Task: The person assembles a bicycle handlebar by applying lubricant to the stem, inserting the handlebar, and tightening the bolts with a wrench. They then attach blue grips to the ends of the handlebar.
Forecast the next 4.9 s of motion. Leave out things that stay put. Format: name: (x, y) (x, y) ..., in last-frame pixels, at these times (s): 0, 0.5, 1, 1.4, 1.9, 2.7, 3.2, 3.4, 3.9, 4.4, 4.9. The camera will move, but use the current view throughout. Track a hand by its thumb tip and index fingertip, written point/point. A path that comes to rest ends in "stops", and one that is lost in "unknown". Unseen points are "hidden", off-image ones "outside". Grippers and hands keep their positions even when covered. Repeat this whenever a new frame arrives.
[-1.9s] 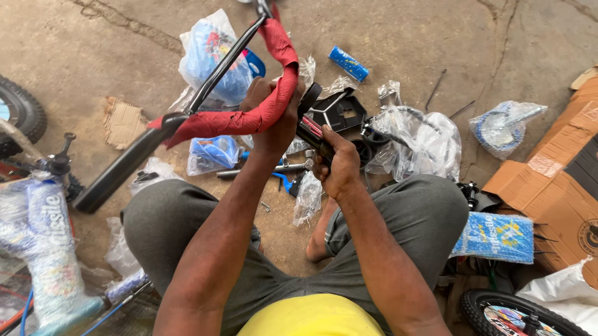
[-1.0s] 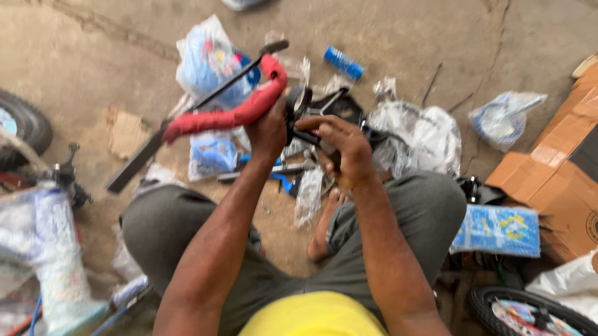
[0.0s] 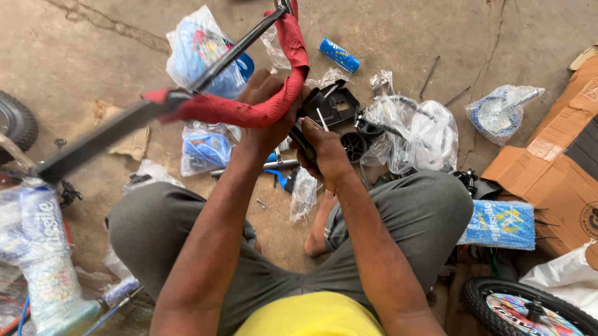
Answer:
black handlebar with red wrapping and stem: (262, 113) (257, 115) (250, 121) (250, 129) (233, 115) (223, 115) (230, 97) (227, 85) (212, 83) (220, 97) (225, 115)
long steel wrench: hidden hidden hidden hidden hidden hidden hidden hidden (281, 129) (360, 76) (352, 57)
left hand: (304, 84)/(293, 80) (307, 113)/(284, 108) (286, 105)/(280, 112) (285, 108)/(275, 116) (258, 90)/(248, 99) (263, 102)/(254, 105) (244, 75)/(271, 88) (245, 74)/(266, 77) (237, 71)/(246, 78) (251, 74)/(266, 94) (260, 97)/(269, 117)
right hand: (307, 121)/(294, 148) (321, 134)/(315, 152) (315, 142)/(305, 154) (325, 131)/(314, 141) (300, 169)/(316, 154) (310, 151)/(313, 144) (289, 141)/(292, 138) (270, 152)/(274, 149) (272, 130)/(284, 114) (373, 96)/(375, 90) (360, 109)/(353, 100)

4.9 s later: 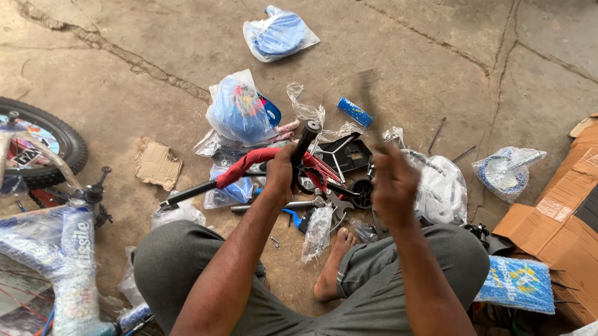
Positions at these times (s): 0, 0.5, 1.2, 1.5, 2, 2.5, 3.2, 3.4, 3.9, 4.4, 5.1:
black handlebar with red wrapping and stem: (262, 155) (268, 151) (266, 150) (266, 147) (266, 150) (267, 149) (265, 141) (262, 144) (261, 139) (257, 135) (250, 137)
long steel wrench: (373, 117) (359, 147) (343, 147) (345, 142) (408, 124) (361, 149) (378, 127) (348, 146) (360, 148) (321, 152) (323, 151)
left hand: (292, 143)/(298, 159) (298, 142)/(306, 160) (295, 143)/(299, 162) (296, 143)/(302, 160) (300, 146)/(306, 163) (300, 143)/(303, 161) (295, 135)/(297, 157) (293, 132)/(298, 152) (296, 131)/(299, 155) (268, 121)/(292, 130) (269, 113)/(287, 122)
right hand: (378, 157)/(372, 149) (366, 165)/(364, 160) (370, 166)/(367, 167) (375, 169)/(375, 157) (392, 169)/(385, 161) (373, 167)/(368, 162) (372, 166)/(367, 167) (368, 167)/(364, 167) (352, 178)/(351, 168) (335, 175)/(335, 158) (337, 179)/(336, 165)

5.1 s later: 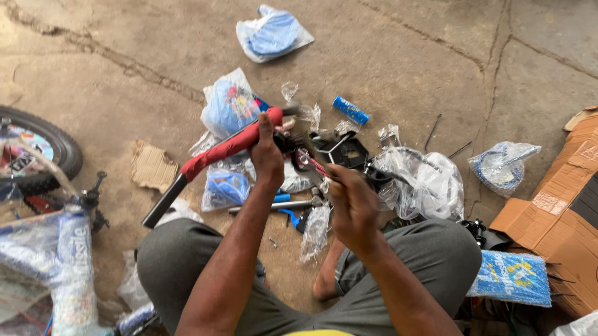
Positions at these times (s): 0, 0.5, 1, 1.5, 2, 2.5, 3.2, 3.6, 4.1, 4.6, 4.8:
black handlebar with red wrapping and stem: (243, 140) (244, 143) (249, 142) (254, 143) (257, 140) (284, 132) (336, 142) (317, 164) (314, 164) (272, 164) (243, 141)
long steel wrench: (315, 154) (295, 148) (305, 148) (329, 162) (362, 165) hidden hidden hidden hidden hidden hidden
left hand: (261, 117)/(280, 125) (262, 122)/(281, 122) (263, 125)/(290, 131) (261, 126)/(288, 128) (279, 128)/(289, 127) (290, 135)/(309, 132) (245, 130)/(279, 133) (262, 123)/(281, 130) (268, 122)/(278, 129) (215, 121)/(240, 122) (189, 118)/(214, 110)
right hand: (330, 181)/(329, 167) (320, 178)/(317, 172) (327, 176)/(327, 162) (331, 175)/(326, 155) (340, 171)/(335, 171) (336, 162)/(340, 155) (369, 153)/(371, 153) (324, 182)/(333, 174) (318, 211)/(330, 193) (282, 230)/(287, 217) (328, 186)/(327, 187)

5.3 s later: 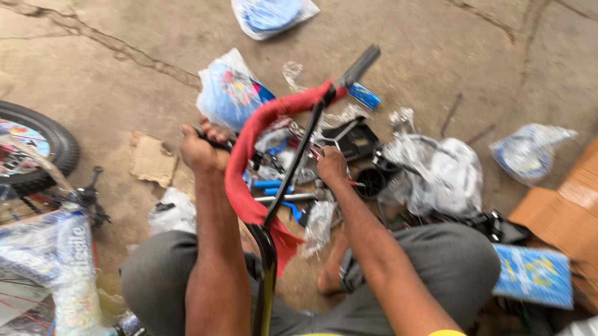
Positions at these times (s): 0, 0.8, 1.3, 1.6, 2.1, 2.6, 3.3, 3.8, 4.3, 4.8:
black handlebar with red wrapping and stem: (245, 142) (242, 144) (263, 169) (273, 173) (283, 171) (289, 176) (291, 171) (290, 170) (279, 176) (282, 167)
small chrome socket wrench: hidden hidden hidden (293, 188) (307, 193) (318, 197) (303, 190) (310, 195) (290, 205) (289, 194)
left hand: (176, 120)/(203, 114) (170, 124)/(194, 117) (195, 119)/(223, 116) (209, 121)/(234, 121) (214, 113)/(236, 116) (222, 118)/(243, 121) (227, 119)/(246, 126) (218, 117)/(243, 117) (190, 97)/(216, 98) (195, 98)/(218, 100)
right hand: (316, 149)/(318, 145) (301, 140)/(302, 142) (309, 224)/(310, 212) (312, 210)/(309, 205) (295, 209)/(297, 200) (293, 210)/(291, 206) (299, 210)/(294, 213) (306, 219)/(312, 215) (291, 220)/(298, 205) (294, 205)/(293, 199)

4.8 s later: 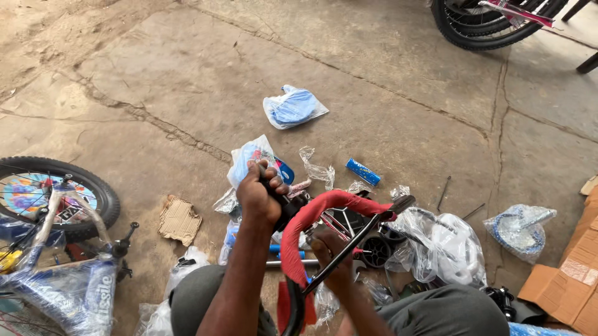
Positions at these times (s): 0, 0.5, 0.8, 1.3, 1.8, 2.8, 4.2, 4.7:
black handlebar with red wrapping and stem: (306, 215) (302, 221) (299, 218) (304, 218) (304, 224) (311, 224) (306, 229) (307, 232)
small chrome socket wrench: (313, 233) (314, 238) (316, 227) (315, 233) (320, 233) (327, 234) (327, 235) (319, 244)
left hand: (249, 160)/(265, 163) (247, 171)/(262, 173) (243, 175)/(259, 178) (250, 166)/(265, 168) (254, 169)/(269, 172) (260, 168)/(275, 171) stops
right hand: (317, 242)/(315, 239) (315, 246)/(303, 253) (313, 249)/(316, 248) (317, 242)/(305, 249) (323, 246)/(327, 240) (324, 246)/(329, 237) (323, 253)/(326, 242) (319, 256)/(324, 243)

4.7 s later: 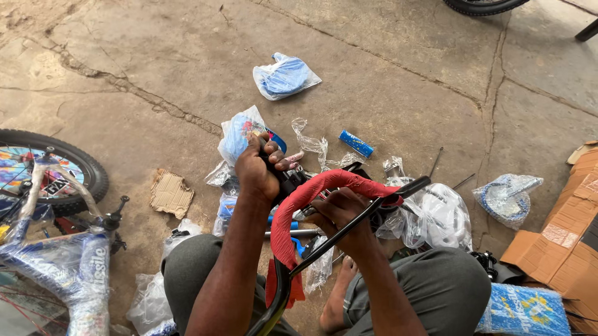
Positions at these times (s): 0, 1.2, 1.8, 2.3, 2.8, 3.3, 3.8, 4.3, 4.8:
left hand: (248, 133)/(266, 136) (240, 135)/(256, 137) (238, 135)/(255, 137) (242, 134)/(258, 136) (245, 132)/(261, 135) (244, 133)/(260, 137) (243, 131)/(258, 137) (234, 131)/(252, 135) (242, 131)/(260, 133)
right hand: (311, 220)/(315, 207) (301, 222)/(306, 216) (310, 217)/(303, 220) (311, 215)/(305, 223) (310, 213)/(303, 219) (308, 211)/(305, 211) (314, 215)/(316, 207) (306, 217)/(307, 213) (314, 211)/(307, 214)

